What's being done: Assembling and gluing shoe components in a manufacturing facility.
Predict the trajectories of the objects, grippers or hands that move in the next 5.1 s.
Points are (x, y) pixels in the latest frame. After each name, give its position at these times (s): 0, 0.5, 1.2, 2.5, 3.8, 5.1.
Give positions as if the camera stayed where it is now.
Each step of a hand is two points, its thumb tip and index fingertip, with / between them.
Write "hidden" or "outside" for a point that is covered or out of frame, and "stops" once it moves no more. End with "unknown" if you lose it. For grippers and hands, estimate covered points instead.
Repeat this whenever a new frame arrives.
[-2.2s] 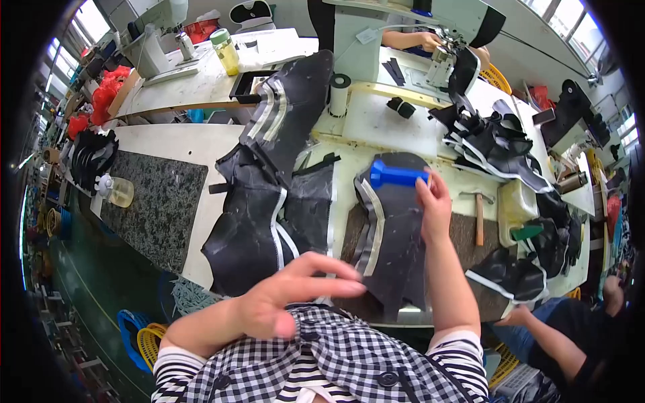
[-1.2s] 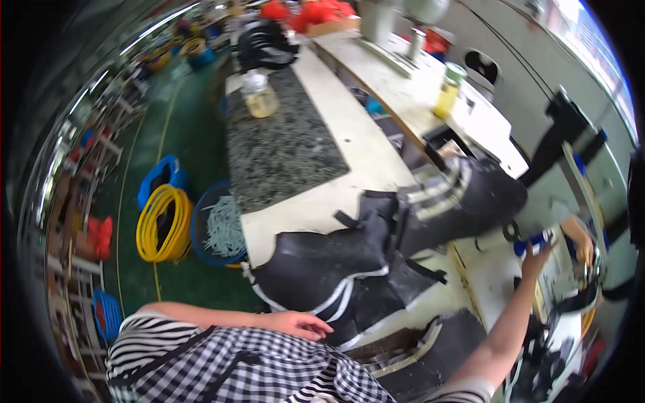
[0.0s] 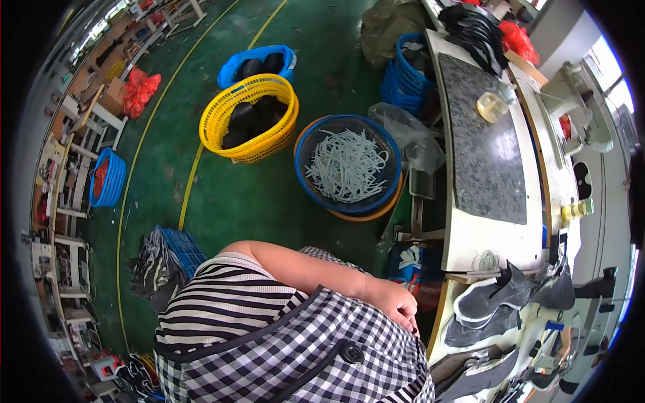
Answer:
black boot upper with white trim: (494, 295) (494, 295) (494, 295) (494, 295) (494, 295) (517, 302)
left hand: (407, 331)/(395, 321) (380, 331)/(366, 312) (360, 323)/(354, 318) (462, 116)/(459, 128) (284, 201)/(281, 195) (530, 296)/(538, 284)
right hand: (405, 335)/(407, 318) (362, 340)/(360, 323) (376, 340)/(377, 316) (395, 356)/(400, 340) (377, 343)/(384, 328) (462, 326)/(480, 334)

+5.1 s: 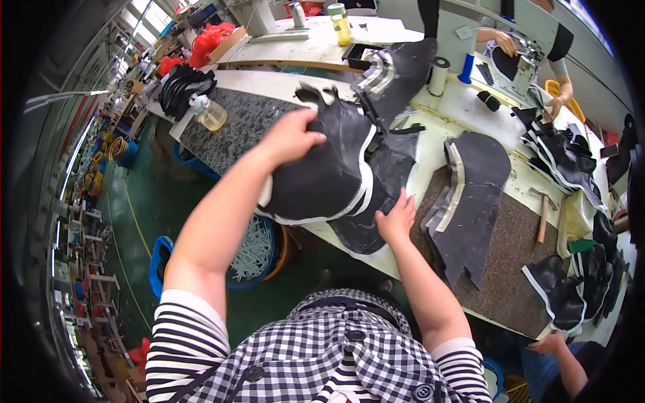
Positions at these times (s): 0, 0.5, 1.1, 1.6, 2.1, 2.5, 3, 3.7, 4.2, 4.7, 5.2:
black boot upper with white trim: (321, 161) (168, 164) (236, 152) (262, 162) (250, 165) (261, 152) (261, 146) (253, 150) (253, 135) (250, 131) (250, 131)
black boot upper with white trim: (383, 191) (361, 176) (246, 187) hidden hidden hidden hidden hidden hidden hidden hidden
left hand: (322, 140)/(318, 122) (129, 143)/(138, 125) (227, 136)/(231, 126) (249, 145)/(236, 142) (204, 173)/(215, 177) (241, 174)/(217, 157) (241, 143)/(235, 137) (227, 159)/(219, 154) (227, 142)/(215, 128) (302, 134)/(295, 111) (445, 196)/(434, 179)
right hand: (381, 213)/(407, 189) (394, 191)/(405, 133) (258, 164)/(264, 149) (278, 219)/(277, 194) (302, 256)/(303, 246) (315, 264)/(317, 254) (321, 264)/(323, 257) (313, 252)/(316, 248) (317, 249)/(321, 243) (365, 289)/(362, 284) (499, 241)/(500, 234)

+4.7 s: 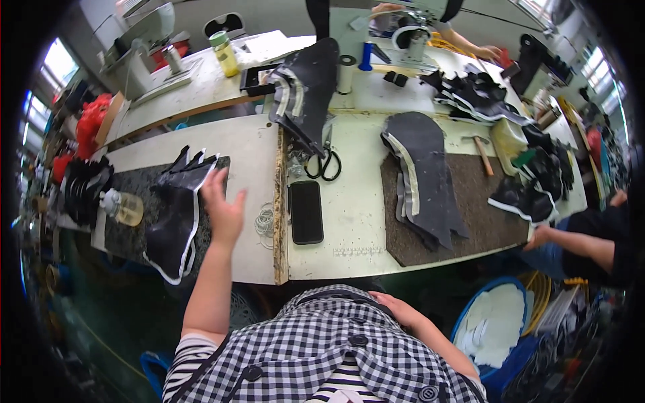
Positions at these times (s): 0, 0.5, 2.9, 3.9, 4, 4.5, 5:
black boot upper with white trim and grey heel patch: (522, 198) (522, 198) (522, 198) (522, 198) (522, 198) (524, 203) (531, 185)
dark grey leather panel with beige tape: (423, 176) (421, 172) (406, 177) stops
left hand: (243, 191)/(226, 170) (396, 181)/(377, 171) (415, 216)/(414, 189) (420, 212)/(417, 186) (438, 213)/(439, 189) (467, 217)/(472, 200) (508, 235)/(501, 218)
right hand: (380, 296)/(370, 293) (461, 192)/(457, 186) (518, 156)/(525, 153) (514, 155)/(518, 154) (513, 158)/(518, 157) (512, 213)/(510, 198) (518, 187)/(515, 174)

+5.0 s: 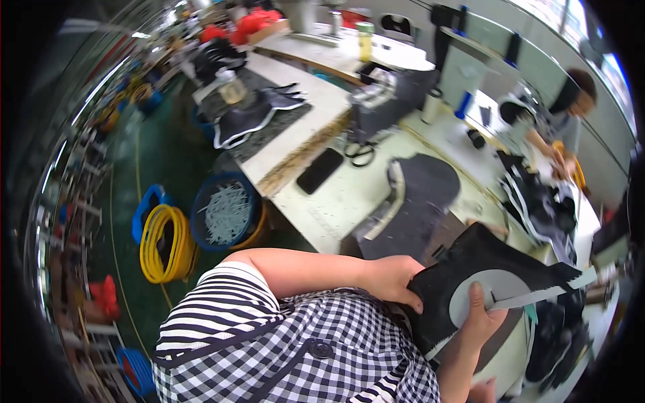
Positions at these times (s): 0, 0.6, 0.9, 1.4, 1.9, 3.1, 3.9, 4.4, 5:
black boot upper with white trim and grey heel patch: (484, 287) (241, 94) (251, 113) stops
dark grey leather panel with beige tape: (415, 207) (415, 207) (415, 207) (411, 216) (430, 236) (433, 232) (439, 232) stops
green glue brush: (531, 314) (531, 314) (531, 314) (531, 314) (527, 305) (480, 233) (434, 191) (427, 221) (407, 247)
left hand: (416, 310)/(429, 292) (215, 96)/(216, 96) (269, 124)/(266, 130) (391, 233)/(399, 205) (413, 279)/(427, 249) (407, 190)/(407, 192) (416, 186)/(417, 189) (420, 184)/(420, 187) (420, 183)/(420, 186)
right hand: (476, 285)/(487, 272) (395, 247)/(399, 238) (385, 264)/(390, 257) (463, 309)/(462, 305) (528, 308)/(529, 312) (491, 236)/(496, 232) (439, 196)/(439, 186) (433, 223)/(438, 215) (413, 248)/(420, 241)

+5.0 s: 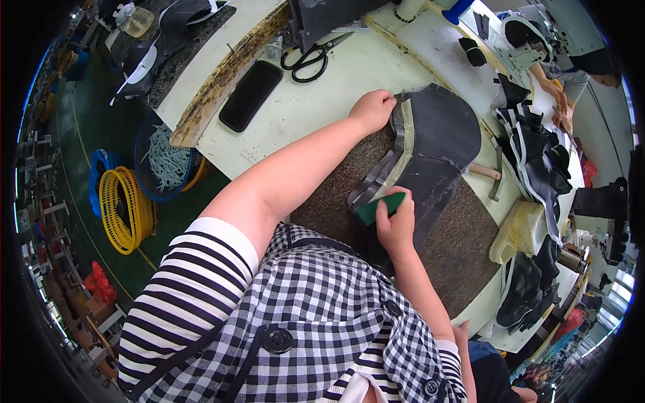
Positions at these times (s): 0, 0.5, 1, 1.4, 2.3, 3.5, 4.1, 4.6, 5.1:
dark grey leather panel with beige tape: (423, 166) (410, 160) (408, 163) (408, 162) outside outside outside (235, 16) (233, 19)
stack of dark grey leather panels with beige tape: (328, 15) (328, 15) (328, 15) (328, 15) (328, 15) outside outside (209, 24) (211, 16)
dark grey leather panel with beige tape: hidden hidden hidden hidden (405, 152) (405, 152) (405, 152) (405, 152) (407, 166)
green glue brush: (379, 208) (431, 219) (429, 213) (394, 221) (416, 221) (415, 216) (416, 216) (416, 218) (466, 251)
left hand: (394, 100)/(392, 103) (366, 217)/(360, 219) (371, 225)/(370, 217) (366, 218)/(366, 207) unknown
right hand: (387, 199)/(395, 190) (438, 208)/(441, 200) (434, 200)/(438, 192) (395, 194)/(404, 188) (419, 209)/(422, 201) (423, 210)/(426, 202) (424, 208)/(426, 200) (422, 210)/(426, 200) (462, 247)/(469, 245)

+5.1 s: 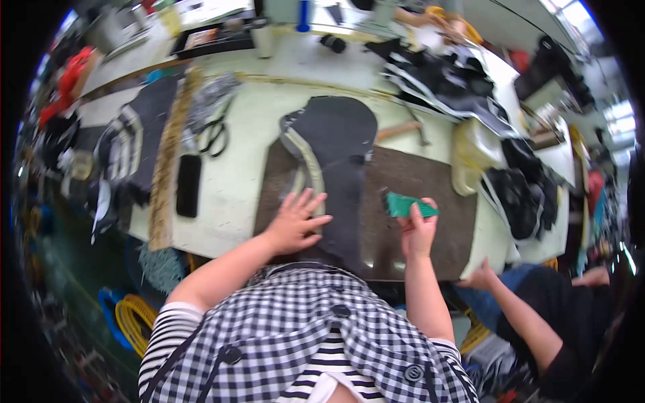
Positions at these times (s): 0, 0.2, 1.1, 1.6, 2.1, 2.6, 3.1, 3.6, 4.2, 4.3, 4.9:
green glue brush: (409, 207) (486, 208) (338, 128) (324, 142) (320, 156) (333, 168) (330, 168) (329, 168) stops
left hand: (316, 237)/(327, 219) (307, 237)/(319, 224) (292, 130)/(294, 133) (302, 119)/(303, 118) (310, 118)/(310, 120) (311, 111)/(308, 121) (307, 140)/(298, 139) (309, 141)/(298, 137) (312, 132)/(296, 134) (311, 137)/(296, 137) (310, 140)/(305, 137)
right hand: (420, 205)/(428, 200) (488, 205)/(496, 204) (342, 124)/(349, 114) (326, 135)/(328, 126) (323, 149)/(323, 140) (331, 164)/(336, 155) (329, 165)/(333, 156) (327, 166)/(332, 157) (323, 166)/(329, 156) stops

